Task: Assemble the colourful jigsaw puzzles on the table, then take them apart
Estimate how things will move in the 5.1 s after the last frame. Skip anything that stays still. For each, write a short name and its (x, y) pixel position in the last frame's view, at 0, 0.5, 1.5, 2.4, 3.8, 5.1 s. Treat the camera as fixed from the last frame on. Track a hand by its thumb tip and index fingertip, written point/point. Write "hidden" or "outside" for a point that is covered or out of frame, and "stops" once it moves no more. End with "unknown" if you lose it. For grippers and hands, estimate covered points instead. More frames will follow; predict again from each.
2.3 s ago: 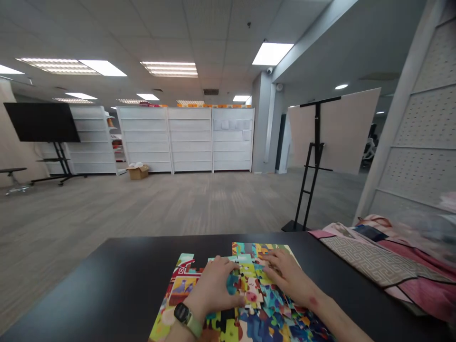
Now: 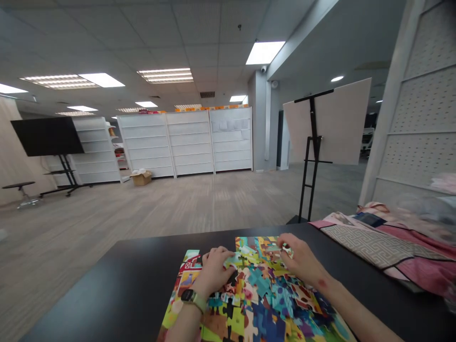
farm jigsaw section with red barn: (189, 279) (189, 279) (189, 279) (187, 298) (163, 325) (172, 327)
left hand: (233, 268)/(237, 257) (229, 254)/(233, 252) (238, 320)/(236, 287) outside/(216, 298) outside outside
right hand: (283, 252)/(280, 253) (276, 259)/(268, 255) (270, 253)/(266, 256) unknown

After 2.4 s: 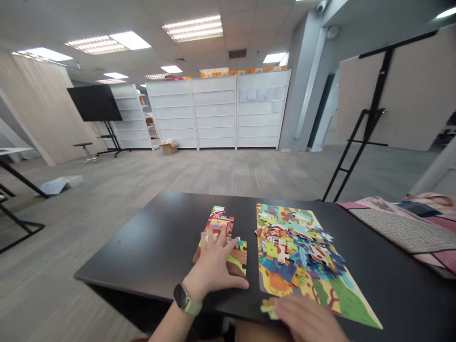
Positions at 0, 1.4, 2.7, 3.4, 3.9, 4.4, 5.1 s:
farm jigsaw section with red barn: (218, 236) (201, 251) (211, 250) (210, 250) (209, 244) stops
yellow-green jigsaw chunk: hidden hidden hidden hidden (215, 270) (216, 295) (218, 302)
left hand: (249, 285)/(241, 240) (193, 279)/(201, 276) (204, 273)/(211, 278) (214, 277)/(216, 281) (196, 268)/(206, 265) (197, 308)/(207, 298) (203, 293)/(216, 275)

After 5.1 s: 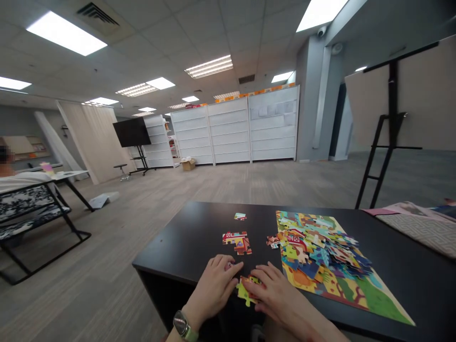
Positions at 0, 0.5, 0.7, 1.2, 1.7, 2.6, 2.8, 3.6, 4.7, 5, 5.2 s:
farm jigsaw section with red barn: (238, 242) (238, 242) (238, 242) (242, 249) (238, 259) (245, 276) (244, 283) (235, 275) (217, 271) hidden hidden
pile of loose jigsaw pieces: (322, 252) (322, 252) (322, 252) (322, 252) (322, 252) (322, 252) (322, 252) (322, 252) (322, 252) (310, 253) (310, 253)
yellow-green jigsaw chunk: (248, 291) (261, 268) (266, 258) hidden hidden hidden hidden hidden hidden hidden hidden
left hand: (234, 281)/(245, 266) (224, 290)/(240, 282) (233, 257)/(241, 251) (257, 267)/(255, 245) (236, 265)/(240, 249) (245, 308)/(244, 273) (246, 309)/(246, 278) (223, 281)/(241, 270) (220, 295)/(228, 272) unknown

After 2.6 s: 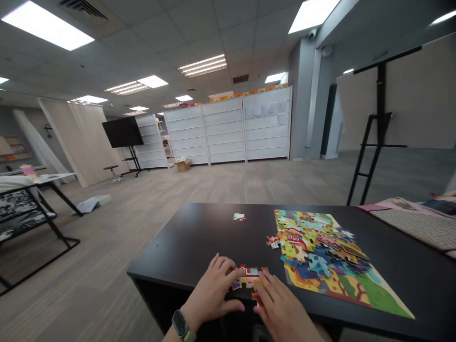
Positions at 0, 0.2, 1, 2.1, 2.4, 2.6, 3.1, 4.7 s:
colourful puzzle picture sheet: (323, 253) (323, 253) (323, 253) (323, 253) (323, 253) (323, 253) (323, 253) (279, 246)
farm jigsaw section with red barn: (247, 279) (247, 286) (237, 278) (219, 275) hidden hidden hidden hidden
pile of loose jigsaw pieces: (321, 251) (321, 251) (321, 251) (321, 251) (312, 251) (313, 251) (315, 248) (273, 239)
left hand: (250, 313)/(247, 276) (250, 314)/(249, 281) (225, 286)/(244, 273) (223, 300)/(230, 276) unknown
right hand: (257, 308)/(251, 284) (263, 284)/(254, 280) (249, 247)/(242, 245) (314, 234)/(299, 225) (306, 251)/(302, 233) (303, 244)/(295, 227) (334, 269)/(327, 241) (302, 228)/(313, 233)

